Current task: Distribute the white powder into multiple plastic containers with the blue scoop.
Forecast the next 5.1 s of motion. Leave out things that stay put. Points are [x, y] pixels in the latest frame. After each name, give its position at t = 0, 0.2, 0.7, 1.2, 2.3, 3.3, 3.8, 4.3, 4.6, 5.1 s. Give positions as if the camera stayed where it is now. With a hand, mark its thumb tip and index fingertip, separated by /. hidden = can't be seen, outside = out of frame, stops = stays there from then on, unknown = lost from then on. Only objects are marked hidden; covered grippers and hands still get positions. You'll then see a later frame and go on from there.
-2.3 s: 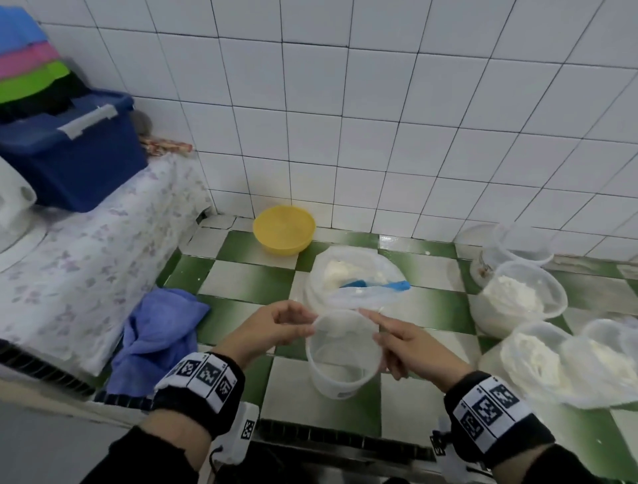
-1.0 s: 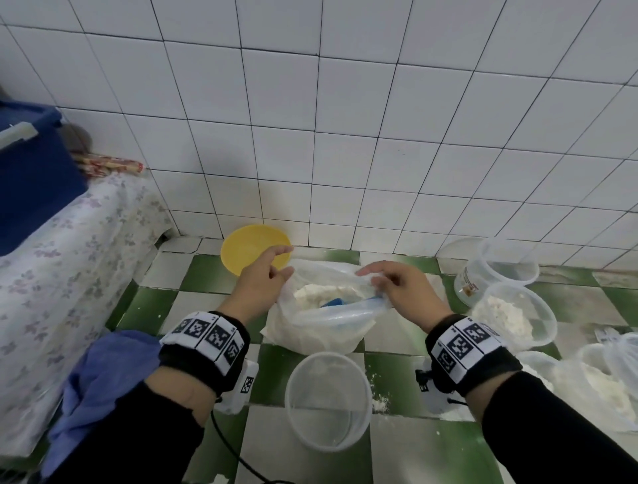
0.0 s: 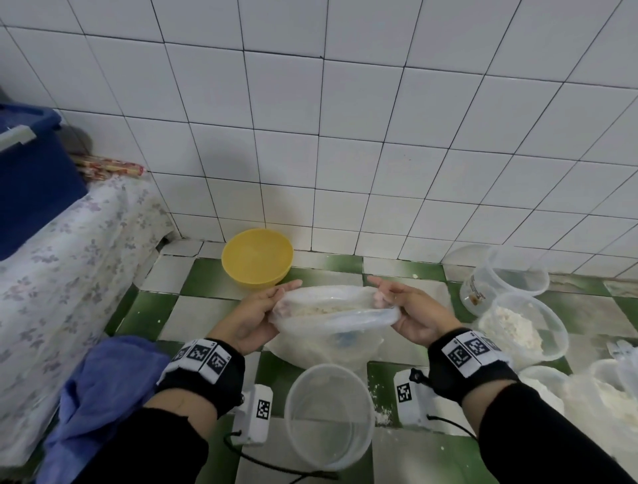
plastic bag of white powder: [331, 323] [333, 326] [333, 327] [333, 332] [329, 332] [329, 332] [327, 336] stops
left hand: [284, 294]/[301, 288] [289, 305]/[298, 290] [272, 315]/[271, 300] [277, 315]/[285, 314] [296, 312]/[304, 298] [286, 326]/[278, 316] [276, 337]/[280, 323] [287, 304]/[285, 295] [287, 310]/[281, 301] [286, 303]/[282, 286]
right hand: [377, 296]/[372, 291] [385, 298]/[378, 287] [395, 318]/[394, 295] [391, 324]/[384, 307] [365, 311]/[354, 298] [378, 325]/[378, 310] [380, 343]/[382, 317] [360, 306]/[357, 289] [366, 314]/[365, 287] [376, 301]/[369, 301]

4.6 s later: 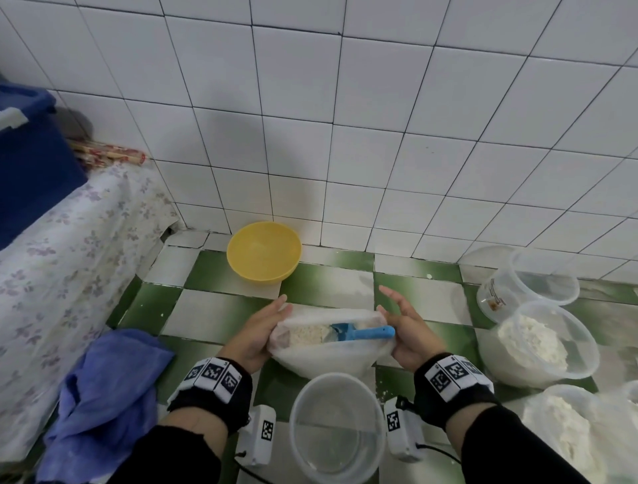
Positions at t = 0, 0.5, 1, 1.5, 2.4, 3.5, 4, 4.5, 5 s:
plastic bag of white powder: [332, 339] [335, 344] [326, 352] [331, 353] [340, 357] [369, 389] [369, 389] [369, 389] [343, 353]
blue plastic scoop: [357, 332] [357, 332] [347, 341] [366, 343] [358, 345] [374, 430] [358, 431] [388, 352] [361, 340]
left hand: [293, 312]/[288, 300] [292, 305]/[289, 286] [309, 359]/[294, 307] [307, 368]/[297, 312] [319, 372]/[302, 315] [303, 406]/[311, 391] [304, 405]/[313, 394] [282, 383]/[289, 375] [291, 345]/[285, 325]
right hand: [377, 318]/[377, 290] [389, 306]/[381, 305] [359, 342]/[363, 343] [399, 346]/[382, 337] [370, 340]/[367, 355] [394, 395]/[391, 408] [389, 407]/[372, 407] [429, 328]/[416, 336] [381, 332]/[378, 335]

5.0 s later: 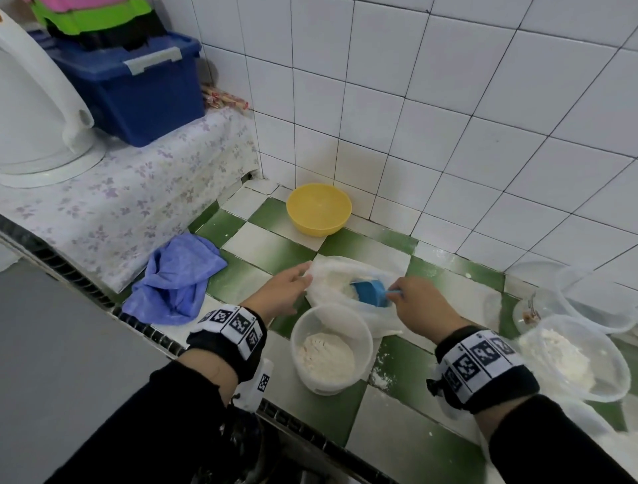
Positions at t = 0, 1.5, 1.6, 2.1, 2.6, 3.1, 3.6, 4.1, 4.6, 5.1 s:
clear round plastic container: [331, 349] [331, 350] [332, 352] [329, 361] [331, 365] [331, 351] stops
blue plastic scoop: [372, 291] [378, 293] [381, 297] [357, 346] [346, 348] [377, 300] [383, 285] [369, 279] [365, 282] [359, 280]
left hand: [312, 276]/[313, 263] [310, 309]/[314, 306] [308, 315]/[316, 315] [308, 320]/[319, 314] [307, 318]/[316, 314] [307, 312]/[309, 312] [316, 274]/[307, 269] [321, 275]/[319, 272] [323, 283]/[324, 261] [324, 285]/[328, 256]
right hand: [392, 292]/[390, 297] [414, 297]/[406, 309] [423, 301]/[414, 311] [392, 340]/[388, 360] [388, 348]/[370, 333] [431, 307]/[429, 333] [413, 297]/[405, 298] [388, 277]/[391, 288] [383, 280]/[384, 295] [372, 280]/[374, 285]

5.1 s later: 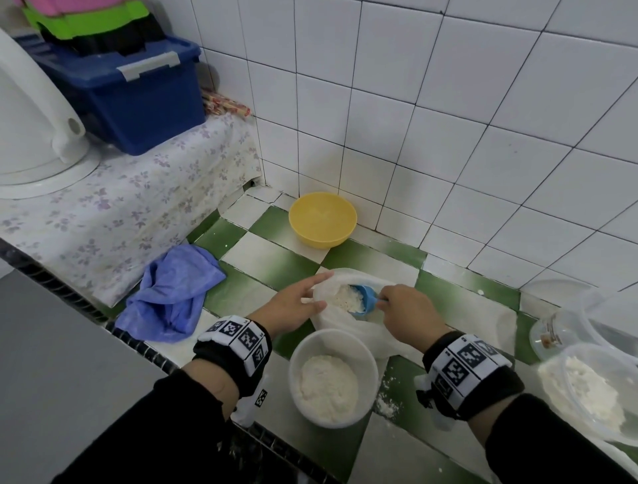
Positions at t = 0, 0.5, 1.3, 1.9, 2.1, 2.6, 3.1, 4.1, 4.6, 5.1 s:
plastic bag of white powder: [354, 306] [353, 310] [365, 338] [365, 338] [365, 338] [365, 338] [363, 319] [365, 317] [365, 323] [364, 334]
blue plastic scoop: [364, 299] [359, 303] [386, 316] [355, 371] [347, 379] [391, 320] [387, 321] [374, 323] [388, 318] [385, 334]
left hand: [326, 304]/[331, 272] [328, 309]/[331, 275] [311, 317]/[308, 309] [315, 336]/[325, 338] [315, 336]/[325, 336] [311, 311]/[312, 316] [333, 305]/[316, 289] [342, 329]/[337, 281] [331, 314]/[316, 290] [317, 336]/[325, 342]
right hand: [378, 299]/[379, 304] [373, 306]/[373, 316] [419, 324]/[409, 334] [386, 371]/[380, 374] [388, 376]/[370, 366] [437, 331]/[435, 343] [411, 321]/[412, 320] [387, 320]/[388, 339] [412, 318]/[407, 331] [427, 336]/[416, 350]

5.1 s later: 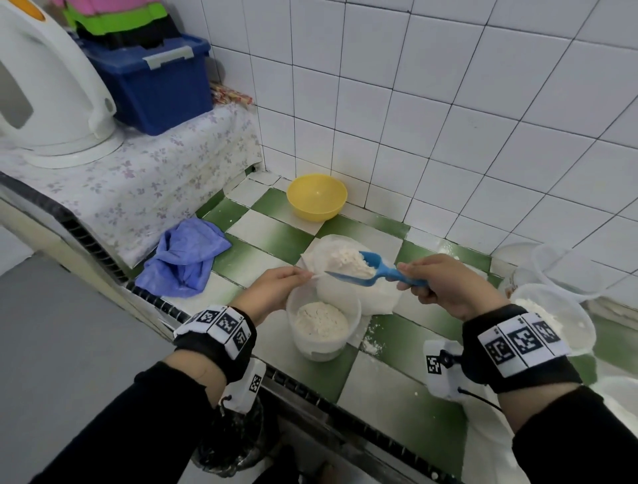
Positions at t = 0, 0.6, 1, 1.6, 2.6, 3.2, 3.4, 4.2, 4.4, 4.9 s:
plastic bag of white powder: [349, 273] [349, 273] [349, 273] [349, 273] [349, 253] [348, 253] [350, 254] [352, 265] stops
blue plastic scoop: [366, 270] [334, 299] [340, 290] [379, 264] [358, 260] [351, 262] [355, 264] [365, 267] [355, 288] [345, 279]
left hand: [310, 277]/[316, 283] [310, 280]/[316, 281] [301, 273]/[314, 281] [307, 253]/[308, 255] [327, 264]/[332, 231] [330, 268]/[338, 237] [329, 270]/[336, 238] [314, 264]/[308, 251] [310, 267]/[313, 275] [303, 276]/[306, 278]
right hand: [399, 269]/[391, 282] [359, 301]/[357, 305] [366, 289]/[362, 292] [401, 261]/[399, 272] [375, 257]/[374, 271] [363, 257]/[360, 272] [369, 258]/[364, 272] [397, 265]/[389, 275] [385, 285]/[377, 293] [383, 286]/[370, 282]

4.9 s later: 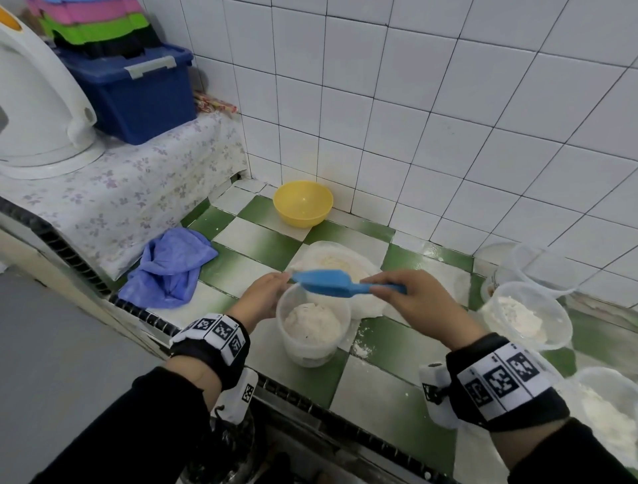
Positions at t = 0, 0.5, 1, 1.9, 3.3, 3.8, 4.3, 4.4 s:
blue plastic scoop: [334, 283] [368, 272] [359, 280] [345, 278] [328, 309] [353, 259] [367, 270] [366, 267]
left hand: [292, 282]/[295, 284] [302, 269]/[300, 272] [320, 273]/[310, 251] [323, 277]/[322, 246] [294, 293]/[305, 285] [287, 274]/[296, 277] [313, 250]/[310, 235] [318, 249]/[316, 232]
right hand: [371, 289]/[358, 286] [398, 271]/[382, 275] [382, 275]/[386, 290] [358, 275]/[353, 288] [357, 307]/[348, 304] [396, 267]/[385, 276] [387, 283]/[387, 295] [383, 273]/[382, 286]

